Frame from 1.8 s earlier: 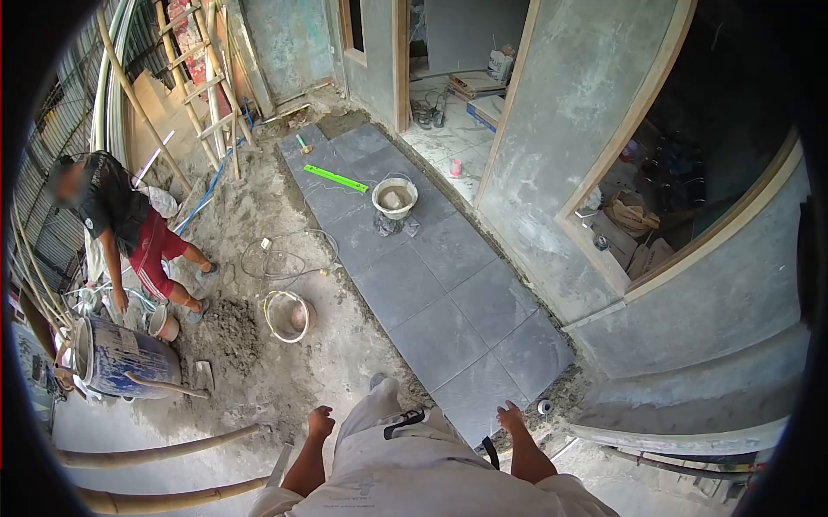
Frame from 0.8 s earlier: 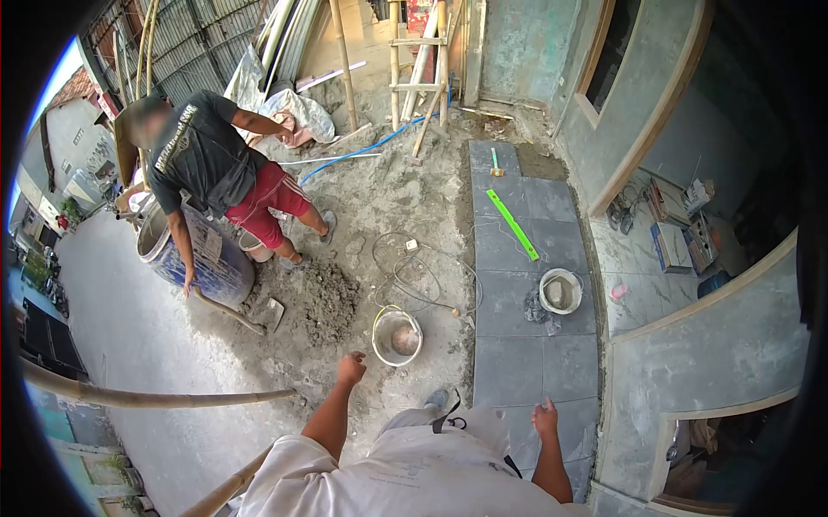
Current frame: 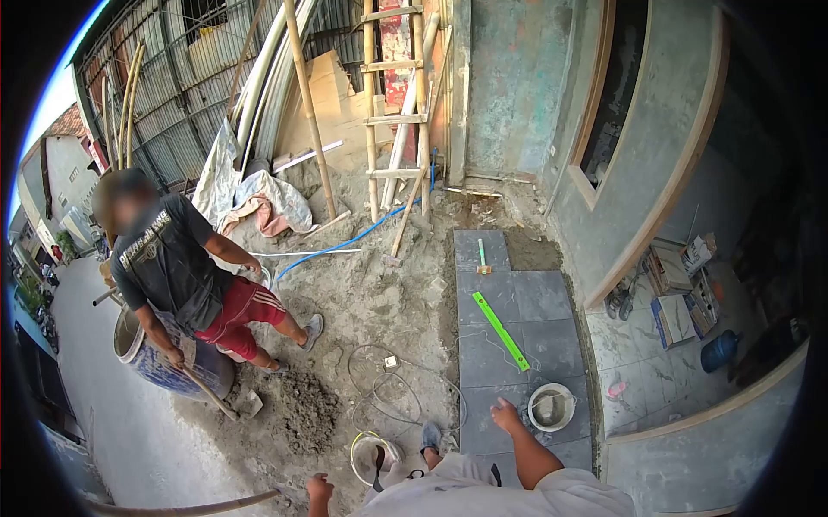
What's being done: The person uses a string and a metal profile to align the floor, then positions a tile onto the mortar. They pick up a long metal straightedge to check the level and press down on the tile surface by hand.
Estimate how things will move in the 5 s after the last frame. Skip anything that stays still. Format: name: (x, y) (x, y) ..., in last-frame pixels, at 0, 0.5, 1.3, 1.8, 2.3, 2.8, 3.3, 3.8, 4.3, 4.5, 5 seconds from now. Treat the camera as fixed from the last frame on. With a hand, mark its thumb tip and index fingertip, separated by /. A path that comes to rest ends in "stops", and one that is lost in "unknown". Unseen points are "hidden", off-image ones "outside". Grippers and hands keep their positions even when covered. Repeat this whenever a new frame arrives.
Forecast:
left hand: (327, 484)/(324, 477) (292, 416)/(289, 404) (333, 365)/(336, 360) (335, 339)/(339, 333) (376, 254)/(379, 251) (377, 246)/(377, 246) (380, 188)/(376, 190) (390, 206)/(384, 210) (399, 161)/(393, 167) (409, 177)/(402, 182) (406, 155)/(401, 160)
right hand: (491, 409)/(498, 403) (500, 437)/(505, 430) (488, 351)/(496, 344) (489, 343)/(496, 337) (502, 260)/(508, 260) (482, 220)/(487, 222) (470, 166)/(476, 167) (436, 113)/(440, 113) (425, 86)/(434, 85) (427, 87)/(434, 87) (439, 76)/(440, 78)

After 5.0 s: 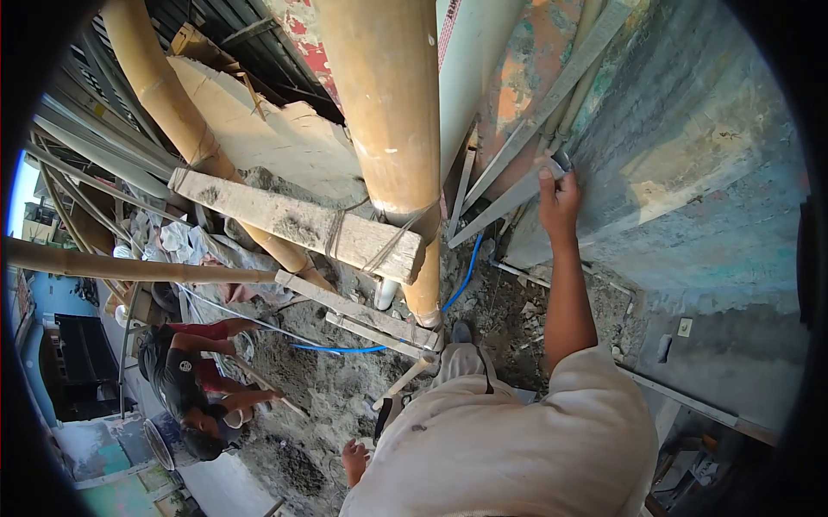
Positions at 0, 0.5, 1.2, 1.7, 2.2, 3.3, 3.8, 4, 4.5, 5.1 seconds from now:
long aluminium straightedge: (505, 203) (584, 264) (546, 342) (345, 505) outside outside outside outside outside outside
left hand: (361, 446)/(354, 439) (350, 413)/(344, 405) (350, 408)/(342, 399) unknown
right hand: (544, 168)/(548, 157) (705, 238)/(688, 190) (774, 277)/(728, 254) unknown

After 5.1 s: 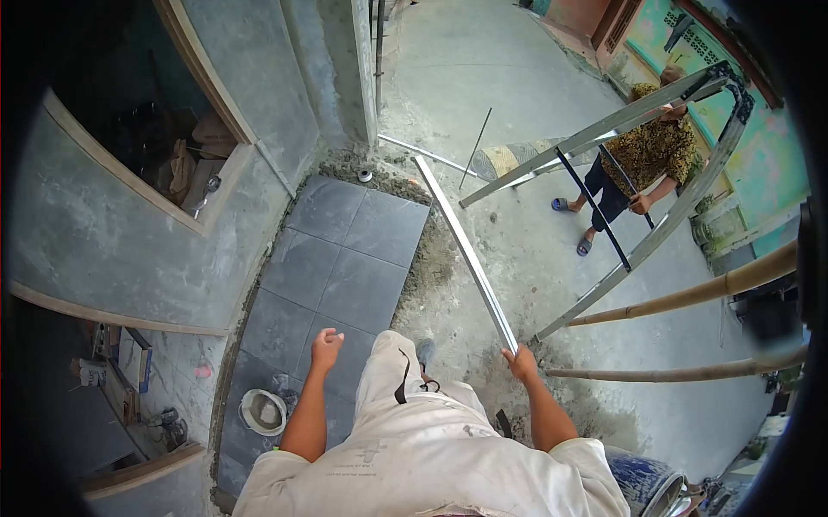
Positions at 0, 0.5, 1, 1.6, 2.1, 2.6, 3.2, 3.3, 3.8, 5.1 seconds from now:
long aluminium straightedge: (471, 256) (447, 184) (434, 157) (416, 171) (417, 177) (419, 176) (419, 170) stops
left hand: (343, 338)/(336, 333) (381, 292)/(372, 295) (428, 214)/(419, 217) (457, 196)/(450, 191) (460, 197)/(457, 191) (457, 201)/(454, 196) stops
right hand: (502, 352)/(514, 352) (493, 259)/(500, 255) (465, 190)/(471, 189) (439, 205)/(442, 203) (435, 206)/(438, 204) (437, 203)/(440, 200) (440, 199)/(443, 195) stops

